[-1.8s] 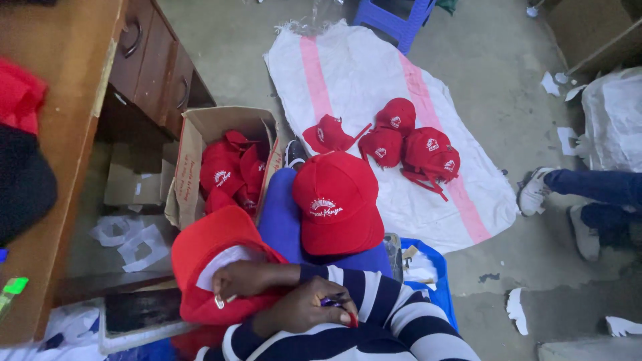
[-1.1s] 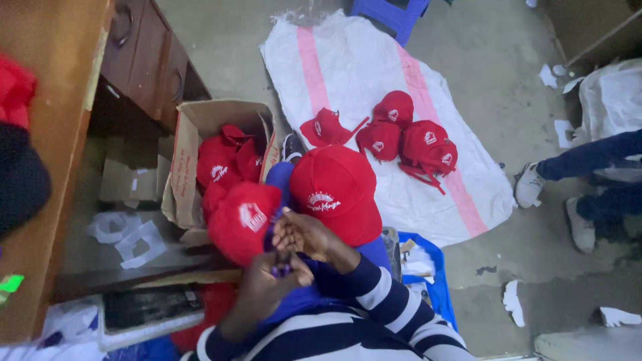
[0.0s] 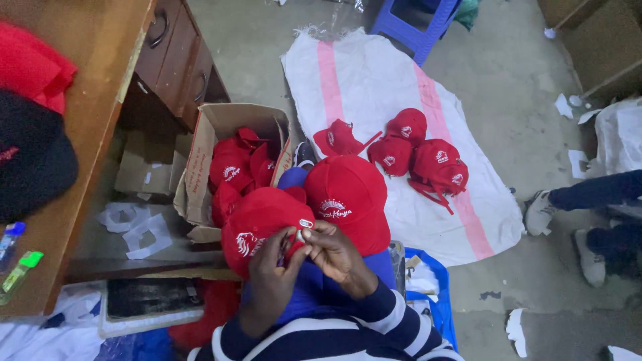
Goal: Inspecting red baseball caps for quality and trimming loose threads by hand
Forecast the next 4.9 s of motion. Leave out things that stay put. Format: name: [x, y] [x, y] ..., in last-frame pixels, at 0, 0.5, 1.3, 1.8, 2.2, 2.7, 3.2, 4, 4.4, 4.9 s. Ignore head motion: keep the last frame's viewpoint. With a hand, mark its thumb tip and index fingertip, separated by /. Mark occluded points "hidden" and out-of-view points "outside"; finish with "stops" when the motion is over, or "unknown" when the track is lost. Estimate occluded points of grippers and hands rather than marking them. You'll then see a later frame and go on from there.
red baseball cap: [265, 227] [262, 222] [261, 218] [265, 221] [263, 214] [258, 212] [254, 212] [261, 216] stops
purple thread snips: [284, 251] [286, 257] [269, 243] [270, 250] [271, 255] [263, 245] [270, 245] [267, 252] [262, 249] [272, 250]
left hand: [302, 246]/[292, 230] [300, 246]/[297, 235] [294, 243]/[287, 217] [319, 262]/[316, 246] [294, 245]/[294, 244] [273, 238]/[269, 245] [271, 242]/[267, 247] [285, 241]/[286, 244] stops
right hand: [304, 234]/[300, 230] [305, 229]/[296, 232] [296, 234]/[293, 222] [311, 218]/[303, 217] [309, 218]/[297, 220] [301, 225]/[294, 220] [296, 230]/[290, 228] [298, 234]/[294, 232] [299, 229]/[295, 229] [297, 235]/[293, 231]

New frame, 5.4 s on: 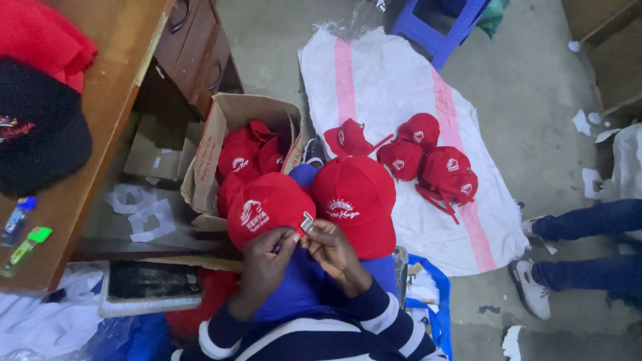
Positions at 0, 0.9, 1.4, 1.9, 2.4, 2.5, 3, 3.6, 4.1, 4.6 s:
red baseball cap: [270, 208] [268, 218] [267, 216] [265, 211] [257, 225] [256, 222] [256, 224] [259, 222] [266, 227] [278, 199]
purple thread snips: [278, 246] [282, 254] [277, 248] [278, 246] [286, 249] [281, 248] [281, 243] [282, 238] [278, 253] [257, 253]
left hand: [294, 235]/[295, 241] [293, 240]/[293, 245] [294, 244]/[293, 257] [296, 242]/[297, 251] [299, 246]/[300, 240] [299, 245]/[298, 243] [302, 239]/[299, 238] [295, 228]/[292, 227] [292, 240]/[288, 252] [271, 254]/[261, 259]
right hand: [305, 232]/[302, 231] [305, 233]/[302, 233] [307, 232]/[303, 231] [308, 233]/[304, 233] [300, 237]/[297, 238] [296, 239]/[296, 242] [299, 242]/[290, 233] [297, 242]/[286, 231] [309, 221]/[281, 221] [297, 237]/[292, 209]

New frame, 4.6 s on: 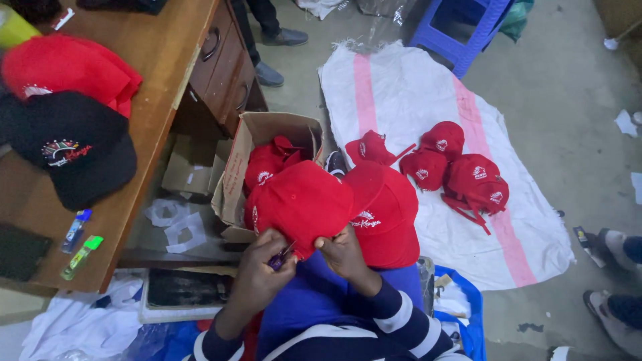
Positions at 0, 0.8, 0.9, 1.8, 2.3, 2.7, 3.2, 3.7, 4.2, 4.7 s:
red baseball cap: [299, 207] [311, 217] [311, 219] [336, 231] [348, 241] [352, 228] [333, 242] [323, 252] [331, 254] [304, 262]
purple thread snips: [280, 258] [272, 272] [270, 269] [277, 254] [271, 245] [290, 267] [292, 276] [294, 284] hidden hidden
left hand: [293, 259]/[284, 263] [283, 276]/[275, 278] [282, 271]/[275, 273] [297, 247]/[287, 261] [290, 238]/[289, 246] [315, 260]/[304, 240] [295, 261]/[297, 240] [299, 267]/[302, 246] [296, 279]/[315, 250] [298, 262]/[290, 247]
right hand: [317, 242]/[312, 217] [299, 277]/[296, 271] [299, 277]/[293, 274] [313, 271]/[317, 269] [325, 269]/[321, 266] [333, 264]/[323, 258] [332, 249]/[330, 258] [328, 258]/[322, 260] [331, 253]/[326, 250] [318, 257]/[302, 257]

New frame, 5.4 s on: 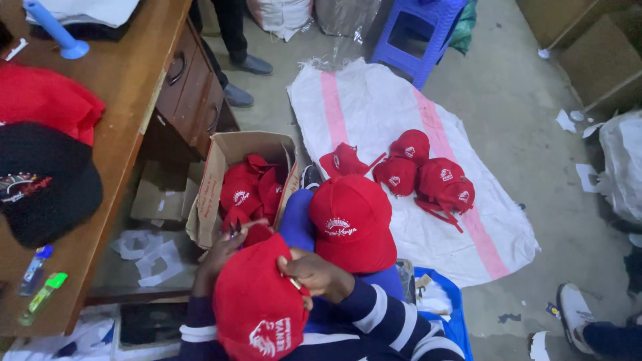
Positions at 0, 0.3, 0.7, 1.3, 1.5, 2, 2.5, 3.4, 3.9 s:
red baseball cap: [259, 299] [269, 237] [266, 233] [249, 312] [245, 305] [210, 234] [239, 195] stops
red baseball cap: [352, 222] [352, 222] [352, 222] [352, 222] [352, 222] [352, 222] [346, 221] [338, 226] [325, 239]
purple thread snips: [234, 232] [210, 253] [204, 243] [246, 285] [235, 283] [150, 233] hidden hidden hidden
left hand: [247, 233]/[258, 223] [217, 226]/[220, 224] [212, 233]/[220, 233] [273, 279]/[276, 286] [256, 271]/[262, 278] [169, 222]/[175, 225] [285, 223]/[289, 218] [348, 277]/[343, 256] [298, 247]/[276, 213]
right hand: [276, 262]/[275, 281] [324, 224]/[327, 204] [310, 272]/[307, 244] [334, 334]/[322, 309] [321, 302]/[329, 303] [346, 254]/[338, 237] [379, 244]/[379, 235] [351, 270]/[350, 250] [373, 239]/[343, 228]

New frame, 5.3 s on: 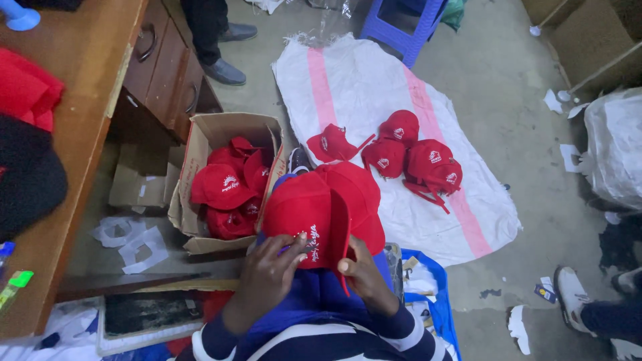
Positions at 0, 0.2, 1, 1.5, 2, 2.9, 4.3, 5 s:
purple thread snips: [299, 244] [299, 243] [304, 248] [303, 252] [299, 257] [302, 259] [303, 256] [298, 258]
left hand: [299, 256]/[307, 237] [298, 255]/[306, 237] [300, 259]/[305, 240] [296, 261]/[305, 243] [300, 263]/[303, 242] [299, 265]/[307, 247] stops
right hand: [341, 263]/[318, 238] [342, 259]/[319, 234] [346, 268]/[324, 237] [344, 271]/[321, 234] [346, 268]/[322, 237] [347, 272]/[323, 240] [345, 275]/[323, 240] [351, 273]/[326, 238]

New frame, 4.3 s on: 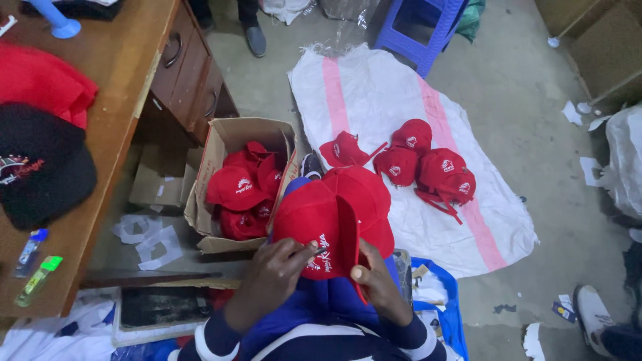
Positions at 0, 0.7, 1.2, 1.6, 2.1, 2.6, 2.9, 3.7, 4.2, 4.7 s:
left hand: [307, 263]/[317, 248] [308, 265]/[317, 245] [313, 263]/[317, 243] [312, 260]/[315, 243] [306, 266]/[316, 247] [301, 260]/[317, 246] [304, 263]/[321, 249] [311, 266]/[321, 244] [294, 281]/[310, 273] [310, 262]/[312, 231]
right hand: [352, 269]/[332, 238] [358, 268]/[335, 236] [355, 270]/[333, 238] [353, 270]/[334, 240] [352, 270]/[330, 244] [350, 271]/[329, 241] [353, 271]/[327, 240] [352, 274]/[329, 242] [351, 271]/[335, 227] [359, 269]/[344, 226]

